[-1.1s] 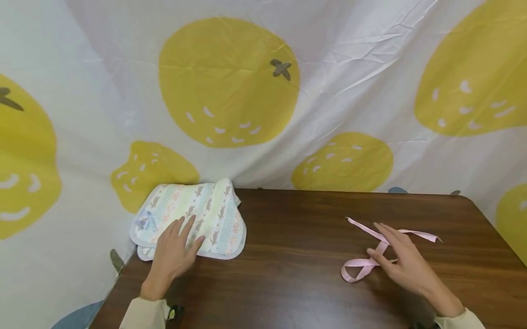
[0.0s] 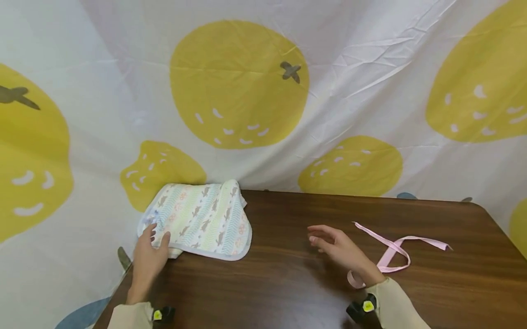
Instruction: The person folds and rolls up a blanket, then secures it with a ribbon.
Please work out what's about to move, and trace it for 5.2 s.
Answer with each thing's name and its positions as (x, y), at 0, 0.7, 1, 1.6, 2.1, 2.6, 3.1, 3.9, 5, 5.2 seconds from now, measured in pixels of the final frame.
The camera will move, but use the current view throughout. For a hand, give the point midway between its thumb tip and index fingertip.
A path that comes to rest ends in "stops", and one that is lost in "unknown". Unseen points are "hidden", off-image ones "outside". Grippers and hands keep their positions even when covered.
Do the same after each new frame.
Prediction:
pastel striped baby blanket: (198, 218) (198, 218) (198, 218) (198, 218) (198, 218) (197, 220) (203, 224) (209, 228) (221, 227) (223, 226)
left hand: (170, 225) (151, 231) (151, 233) (148, 236) (146, 238) (146, 237) (153, 234) (165, 225) (201, 204) (209, 203)
right hand: (309, 230) (279, 226) (269, 226) (259, 226) (250, 226) (246, 229) (249, 234) (262, 242) (273, 225) (271, 225)

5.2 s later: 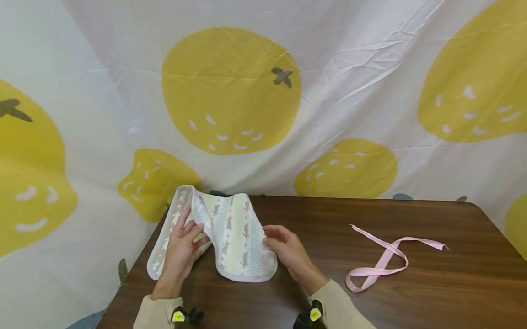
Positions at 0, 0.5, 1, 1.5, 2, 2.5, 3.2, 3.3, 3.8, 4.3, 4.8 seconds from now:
pastel striped baby blanket: (219, 233) (224, 231) (234, 230) (241, 226) (242, 231) (244, 235) (254, 235) (254, 235) (262, 235) (268, 239) (277, 239)
left hand: (204, 210) (222, 210) (237, 211) (243, 206) (236, 215) (213, 227) (193, 244) (192, 246) (201, 258) (200, 258) (201, 252)
right hand: (267, 230) (256, 233) (253, 235) (257, 233) (270, 223) (285, 217) (305, 213) (306, 213) (317, 213) (323, 215) (334, 218)

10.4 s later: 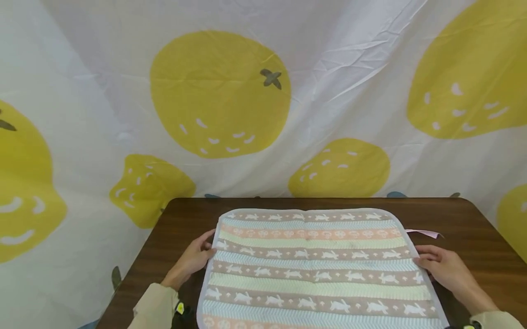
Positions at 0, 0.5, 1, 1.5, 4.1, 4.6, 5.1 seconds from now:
left hand: (223, 235) (219, 237) (230, 236) (273, 244) outside unknown
right hand: (409, 247) (410, 248) (412, 243) (410, 231) (398, 228) (400, 225) (398, 218)

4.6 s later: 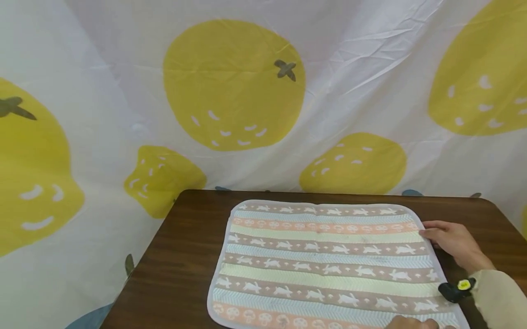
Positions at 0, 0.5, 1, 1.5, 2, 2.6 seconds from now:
pastel striped baby blanket: (325, 265) (326, 264) (325, 262) (324, 259) (322, 256) (307, 253)
right hand: (416, 223) (414, 216) (409, 204) (403, 199) (384, 188) (349, 178)

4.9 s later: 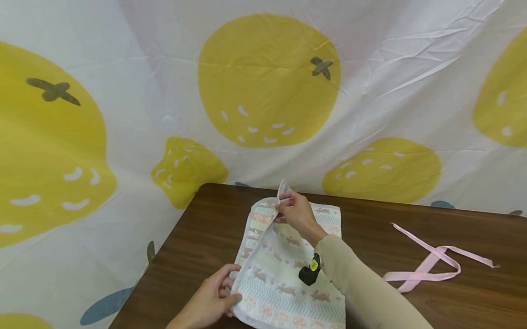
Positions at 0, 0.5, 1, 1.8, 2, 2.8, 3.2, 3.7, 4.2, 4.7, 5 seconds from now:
pastel striped baby blanket: (291, 260) (290, 261) (289, 261) (291, 260) (291, 260) (295, 261) (307, 259) (328, 258) (337, 258) stops
left hand: (248, 275) (245, 276) (242, 270) (261, 274) (267, 278) (275, 288) unknown
right hand: (279, 201) (277, 205) (286, 225) (308, 265) (310, 279) (321, 291) (332, 290) (355, 290) (365, 292) (368, 307) (364, 315)

